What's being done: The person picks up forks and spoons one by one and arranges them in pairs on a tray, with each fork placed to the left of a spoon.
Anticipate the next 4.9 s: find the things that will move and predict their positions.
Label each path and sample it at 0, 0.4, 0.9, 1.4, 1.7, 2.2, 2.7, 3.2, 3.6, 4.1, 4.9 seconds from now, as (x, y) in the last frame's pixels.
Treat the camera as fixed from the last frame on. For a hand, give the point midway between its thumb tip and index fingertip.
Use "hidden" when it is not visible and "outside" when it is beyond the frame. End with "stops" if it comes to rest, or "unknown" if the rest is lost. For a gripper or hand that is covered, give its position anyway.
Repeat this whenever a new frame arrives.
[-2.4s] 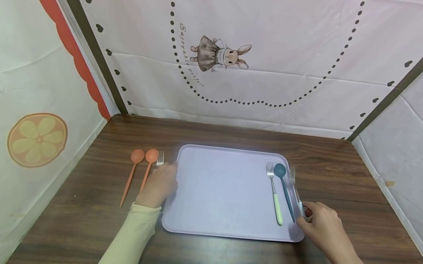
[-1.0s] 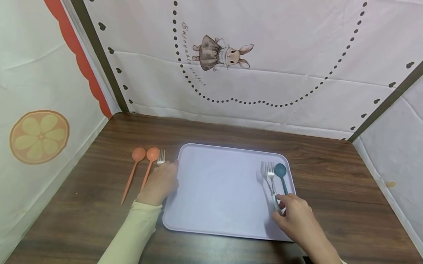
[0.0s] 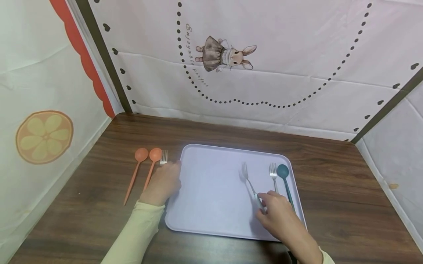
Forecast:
fork with light blue handle: (253, 190) (246, 190) (239, 191) (236, 191) (235, 193) (234, 191) stops
right hand: (250, 203) (243, 202) (236, 205) (230, 208) (229, 214) (226, 209) (226, 202) (246, 182) (267, 173) (276, 173) (284, 180)

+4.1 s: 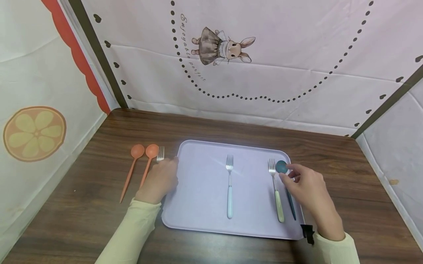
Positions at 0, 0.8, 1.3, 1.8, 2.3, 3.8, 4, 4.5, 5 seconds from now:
orange plastic spoon: (147, 168) (147, 168) (147, 168) (147, 168) (147, 168) (147, 168) (147, 168) (156, 170) (157, 168)
left hand: (166, 165) (166, 165) (166, 166) (167, 172) (168, 168) (144, 173) (143, 173) (139, 177) (136, 177)
right hand: (275, 170) (283, 177) (286, 183) (286, 188) stops

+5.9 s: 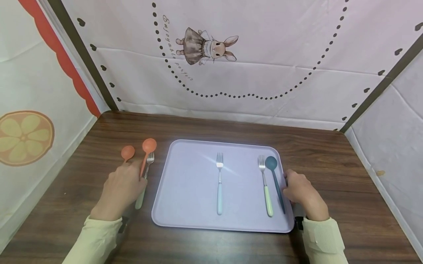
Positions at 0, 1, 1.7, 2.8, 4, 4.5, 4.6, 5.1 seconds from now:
orange plastic spoon: (144, 164) (156, 163) (164, 164) (182, 166) (201, 169) (208, 171) (210, 172) (217, 174)
left hand: (133, 176) (143, 175) (154, 176) (169, 178) (187, 178) (193, 180) (194, 180) (202, 183)

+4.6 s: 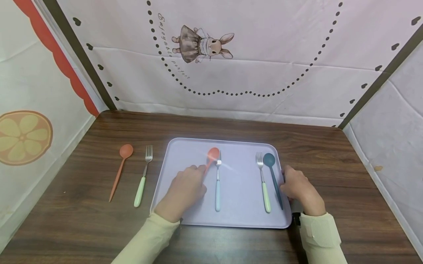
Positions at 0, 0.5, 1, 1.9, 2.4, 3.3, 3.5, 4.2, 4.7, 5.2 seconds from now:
orange plastic spoon: (207, 169) (214, 172) (221, 175) (231, 181) (232, 180) (229, 174) stops
left hand: (192, 178) (199, 181) (205, 186) (224, 197) (226, 206) (225, 196) (223, 195) (212, 185) (198, 179) (183, 177)

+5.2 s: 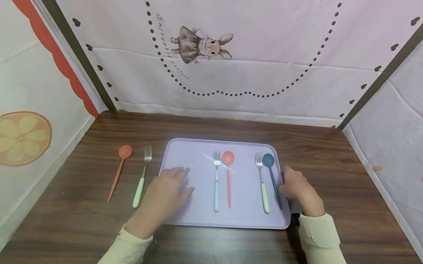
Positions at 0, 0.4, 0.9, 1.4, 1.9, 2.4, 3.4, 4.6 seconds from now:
fork with light green handle: (143, 176) (143, 176) (143, 176) (143, 176) (143, 176) (144, 176) (148, 174) (160, 174)
left hand: (182, 178) (165, 176) (146, 176) (139, 181) (137, 186) (135, 188) (138, 182) (150, 181)

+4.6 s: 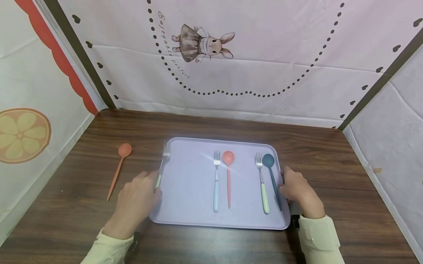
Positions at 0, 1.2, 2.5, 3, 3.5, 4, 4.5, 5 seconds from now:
fork with light green handle: (160, 174) (169, 177) stops
left hand: (150, 180) (157, 185) (158, 185) (151, 177) (143, 175) (138, 172) (126, 171) (116, 174)

